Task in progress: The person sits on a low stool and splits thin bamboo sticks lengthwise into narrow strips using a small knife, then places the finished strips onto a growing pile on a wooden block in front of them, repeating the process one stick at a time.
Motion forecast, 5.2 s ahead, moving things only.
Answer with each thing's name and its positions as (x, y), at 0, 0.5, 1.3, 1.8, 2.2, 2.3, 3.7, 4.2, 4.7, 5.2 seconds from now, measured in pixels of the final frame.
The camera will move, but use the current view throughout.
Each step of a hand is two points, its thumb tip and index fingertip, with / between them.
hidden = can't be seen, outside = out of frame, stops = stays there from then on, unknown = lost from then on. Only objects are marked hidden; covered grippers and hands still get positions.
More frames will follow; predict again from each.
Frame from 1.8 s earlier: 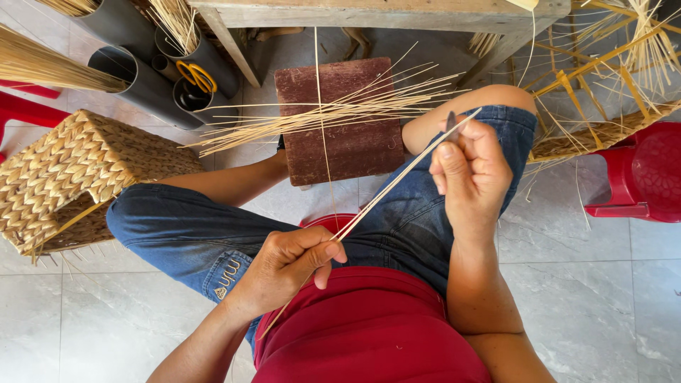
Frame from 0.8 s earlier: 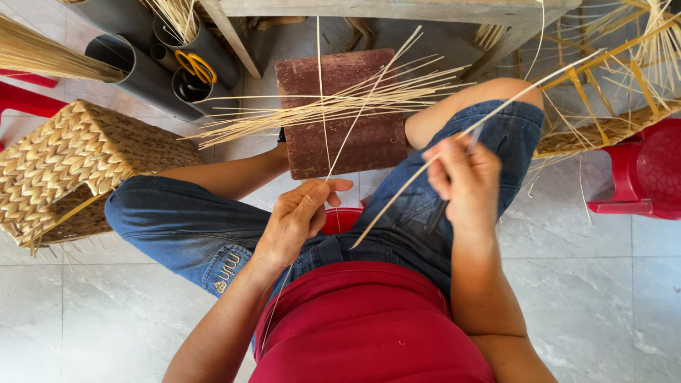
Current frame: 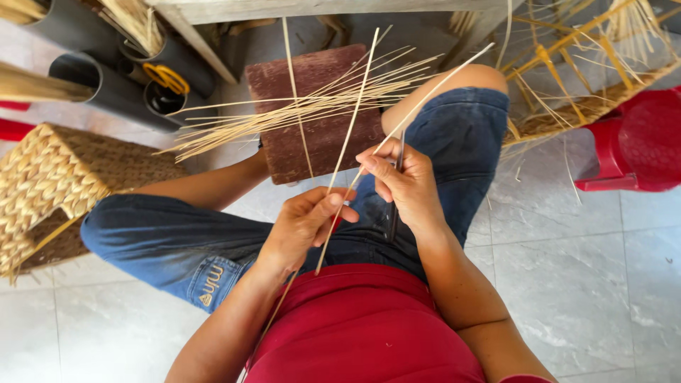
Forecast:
small black-handled knife: (396, 189) (420, 142) (358, 123) (323, 112) (259, 77) (235, 64) (240, 171) (302, 104) (372, 46) outside
thin split bamboo strip: (387, 139) (357, 154) (287, 130) (312, 62) (260, 30) (230, 19) outside hidden hidden hidden
thin split bamboo strip: (331, 187) (276, 209) (243, 198) (208, 155) (201, 143) (171, 138) (182, 123) (282, 78) outside outside
left hand: (335, 197)/(349, 200) (288, 211)/(300, 216) (256, 191)/(265, 199) (217, 137)/(231, 134) (217, 116)/(224, 115) (187, 108)/(191, 106) (163, 104)/(167, 96) (257, 152)/(271, 152) (178, 124)/(185, 117) (207, 127)/(214, 122)
right hand: (370, 159)/(367, 163) (419, 93)/(415, 101) (316, 127)/(307, 104) (287, 80)/(287, 93) (218, 47)/(219, 53) (188, 32)/(191, 40) (196, 151)/(198, 159) (281, 66)/(278, 80) outside outside

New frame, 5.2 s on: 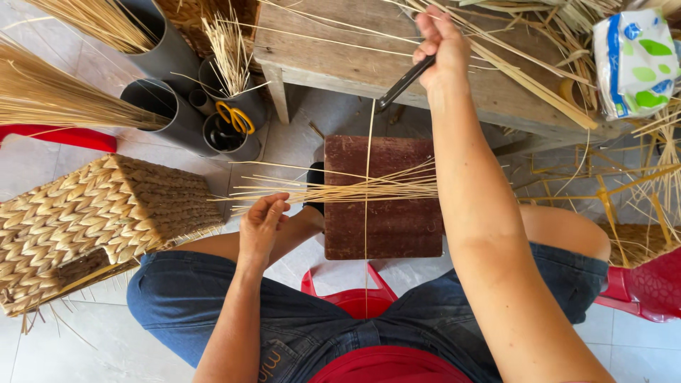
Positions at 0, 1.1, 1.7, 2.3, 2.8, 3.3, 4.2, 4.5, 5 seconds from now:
small black-handled knife: (415, 72) (393, 285) (416, 277) (438, 314) (431, 339) (504, 330) (548, 336) (513, 329) (514, 332)
thin bamboo stick: (351, 176) (350, 180) (359, 199) (439, 222) (470, 270) (440, 297) (393, 282) (396, 283) (417, 308)
left hand: (280, 202)/(286, 196) (352, 180)/(357, 177) (373, 204)/(373, 201) (367, 313)/(366, 308) (373, 372)/(373, 367) outside outside outside outside
right hand: (442, 3)/outside (388, 255)/(364, 254) (412, 257)/(393, 238) (432, 298)/(414, 266) (428, 346)/(415, 314) (502, 312)/(493, 276) (560, 319)/(580, 267) (511, 315)/(536, 262) (524, 323)/(525, 265)

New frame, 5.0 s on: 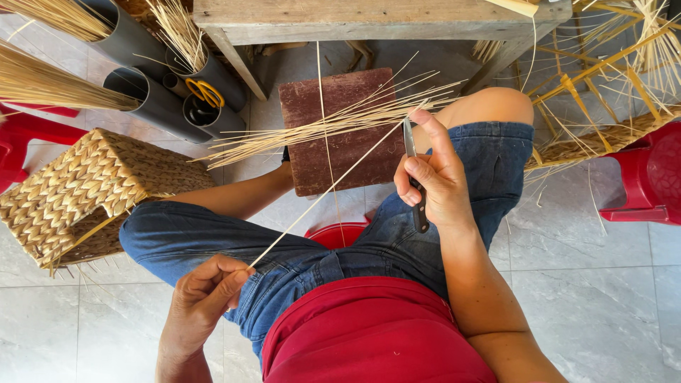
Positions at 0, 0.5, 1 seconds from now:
small black-handled knife: (414, 176) (426, 170) (441, 175)
thin bamboo stick: (336, 182) (340, 188) (342, 151)
left hand: (243, 275)/(250, 274) (246, 274)/(252, 273) (256, 255)/(262, 254)
right hand: (413, 158)/(415, 111) (425, 153)/(432, 120) (440, 153)/(438, 112)

